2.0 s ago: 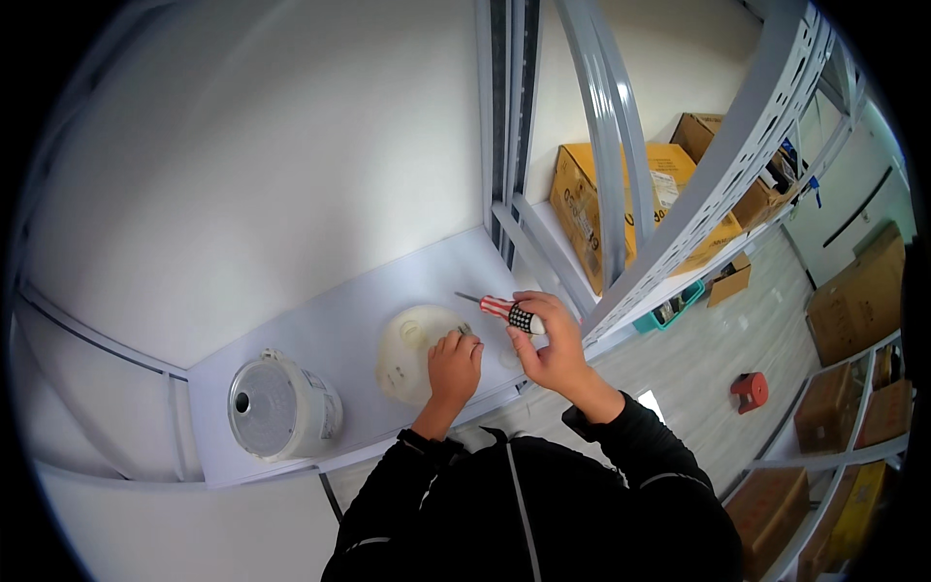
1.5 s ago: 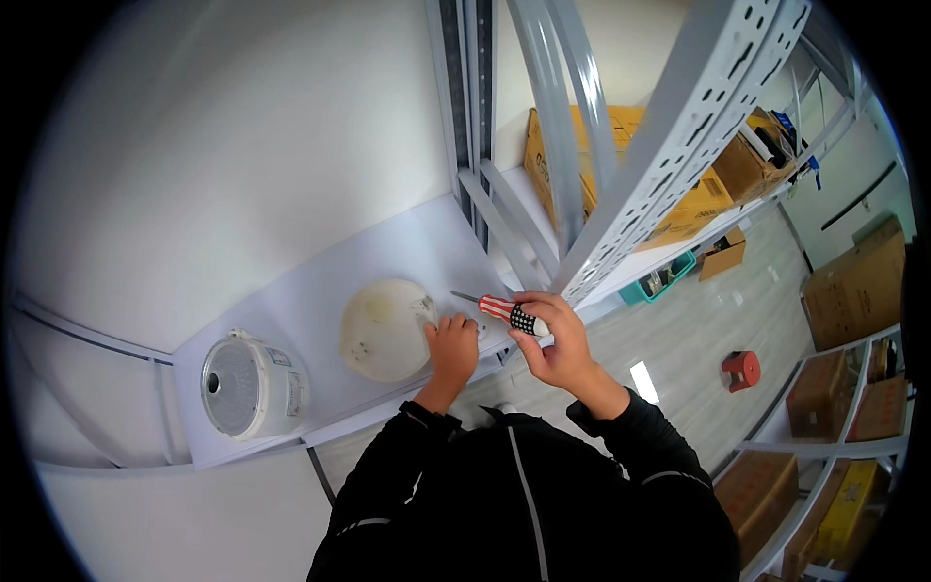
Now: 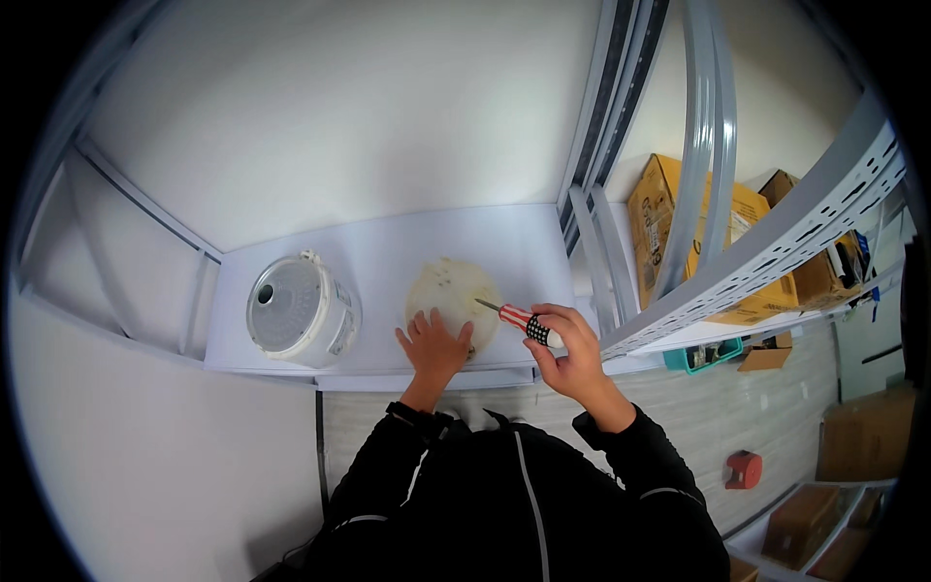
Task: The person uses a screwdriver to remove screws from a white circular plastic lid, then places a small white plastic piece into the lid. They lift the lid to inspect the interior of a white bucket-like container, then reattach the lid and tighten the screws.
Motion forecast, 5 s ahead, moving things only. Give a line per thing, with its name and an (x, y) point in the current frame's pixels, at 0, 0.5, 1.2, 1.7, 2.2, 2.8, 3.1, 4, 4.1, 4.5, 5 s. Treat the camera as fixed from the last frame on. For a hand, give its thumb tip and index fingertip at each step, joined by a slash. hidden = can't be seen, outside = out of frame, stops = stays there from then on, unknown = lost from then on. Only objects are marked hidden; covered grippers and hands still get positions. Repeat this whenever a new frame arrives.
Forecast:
stars-and-stripes screwdriver: (522, 320) (521, 313) (507, 316) stops
left hand: (469, 326)/(434, 311) (482, 317)/(445, 298) (492, 337)/(486, 311) (491, 342)/(489, 326) (492, 343)/(492, 326) (490, 344)/(493, 328) (489, 344)/(493, 328) (485, 342)/(489, 332) (484, 342)/(488, 332) stops
right hand: (528, 342)/(540, 319) (524, 334)/(537, 312) (512, 327)/(521, 306) (505, 323)/(516, 302) (504, 321)/(515, 301) (501, 321)/(508, 300) (507, 325)/(512, 302) (499, 324)/(503, 307) (502, 322)/(507, 307) (505, 320)/(503, 302) (509, 323)/(512, 307)

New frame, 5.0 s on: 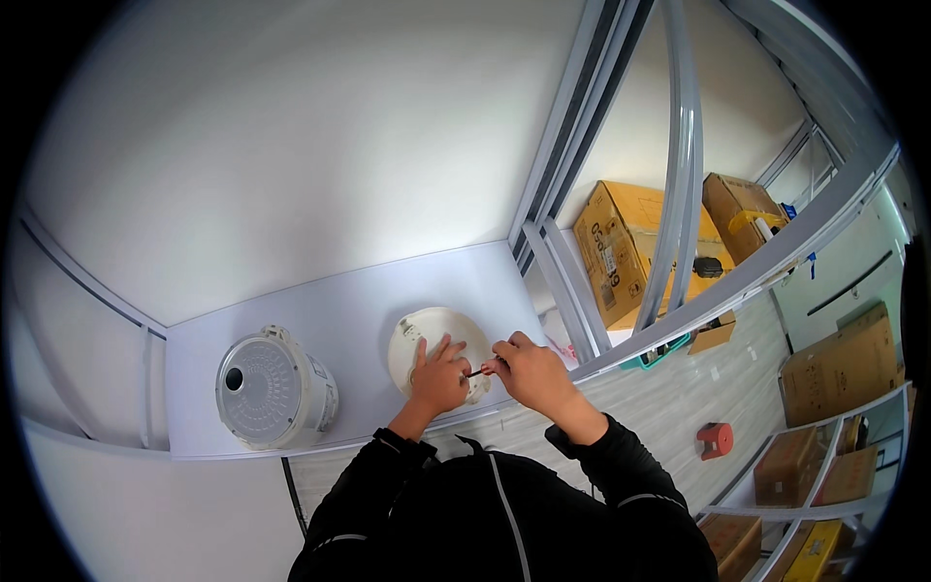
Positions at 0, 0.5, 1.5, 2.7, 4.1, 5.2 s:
stars-and-stripes screwdriver: (492, 367) (491, 366) (511, 355) (587, 374) (501, 361) (490, 356)
left hand: (462, 380)/(463, 376) (461, 379)/(464, 375) (470, 370)/(469, 365) (515, 376)/(511, 365) (475, 403)/(465, 358) (476, 401)/(467, 360)
right hand: (497, 370)/(497, 354) (495, 371)/(491, 352) (515, 354)/(520, 338) (595, 382)/(606, 371) (499, 370)/(507, 355) (487, 359)/(499, 338)

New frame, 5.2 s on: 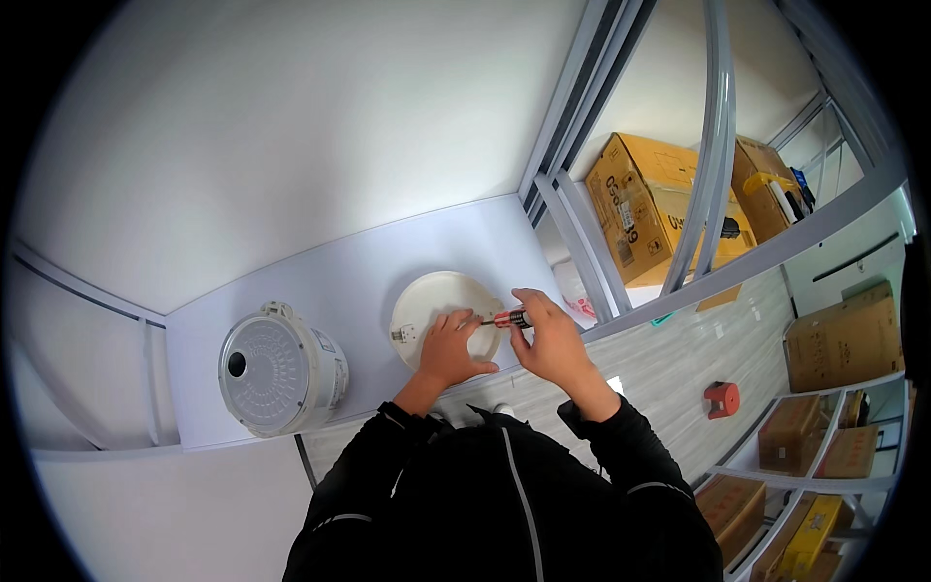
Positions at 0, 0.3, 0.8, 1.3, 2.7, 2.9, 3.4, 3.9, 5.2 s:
stars-and-stripes screwdriver: (508, 319) (508, 323) (499, 328) (502, 325) (508, 310) (513, 306) (525, 310) (526, 312) (598, 326)
white circular plastic lid: (445, 323) (447, 321) (444, 314) (447, 315) (446, 315) (447, 314) (450, 317) (452, 314) (484, 318)
left hand: (492, 364)/(480, 321) (477, 339)/(481, 322) (474, 339)/(476, 327) (478, 335)/(476, 326) (478, 332)/(471, 324) (479, 331)/(472, 324) (477, 333)/(474, 328) (472, 334)/(470, 328) (524, 330)/(523, 317)
right hand: (505, 323)/(517, 300) (518, 328)/(514, 301) (498, 334)/(503, 317) (505, 327)/(505, 308) (501, 317)/(514, 286) (506, 314)/(518, 284) (521, 319)/(531, 292) (524, 322)/(533, 293) (595, 345)/(618, 324)

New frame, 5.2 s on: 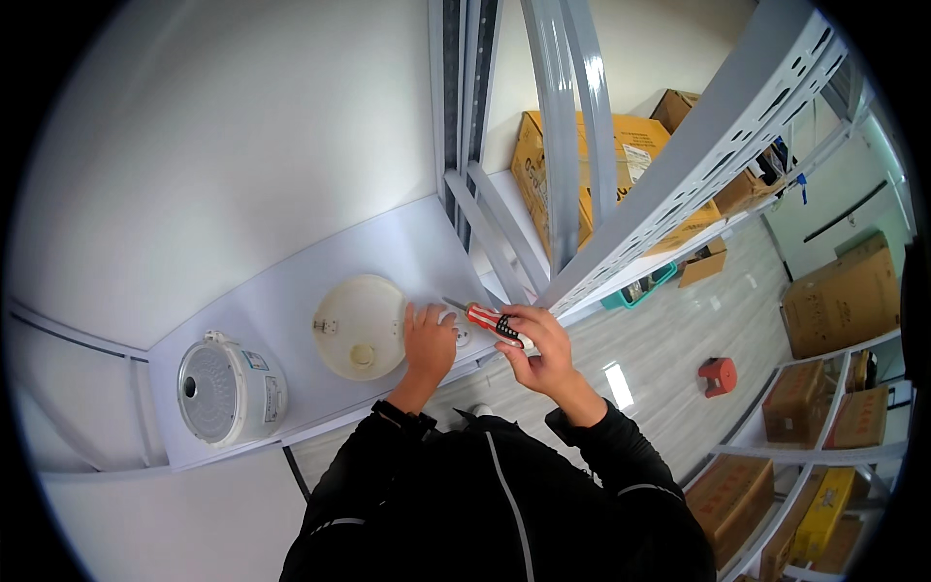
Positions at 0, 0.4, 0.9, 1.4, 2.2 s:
stars-and-stripes screwdriver: (492, 323) (479, 324) (450, 331) (461, 360) (495, 453)
white circular plastic lid: (362, 327) (358, 330) (343, 332) (323, 327) (476, 546)
left hand: (454, 331)/(451, 319) (423, 356)/(404, 315) (386, 375)/(381, 338) (363, 358)/(377, 337) (434, 447)/(448, 418)
right hand: (495, 344)/(511, 319) (477, 342)/(503, 301) (443, 333)/(457, 298) (436, 355)/(444, 339) (457, 461)/(474, 421)

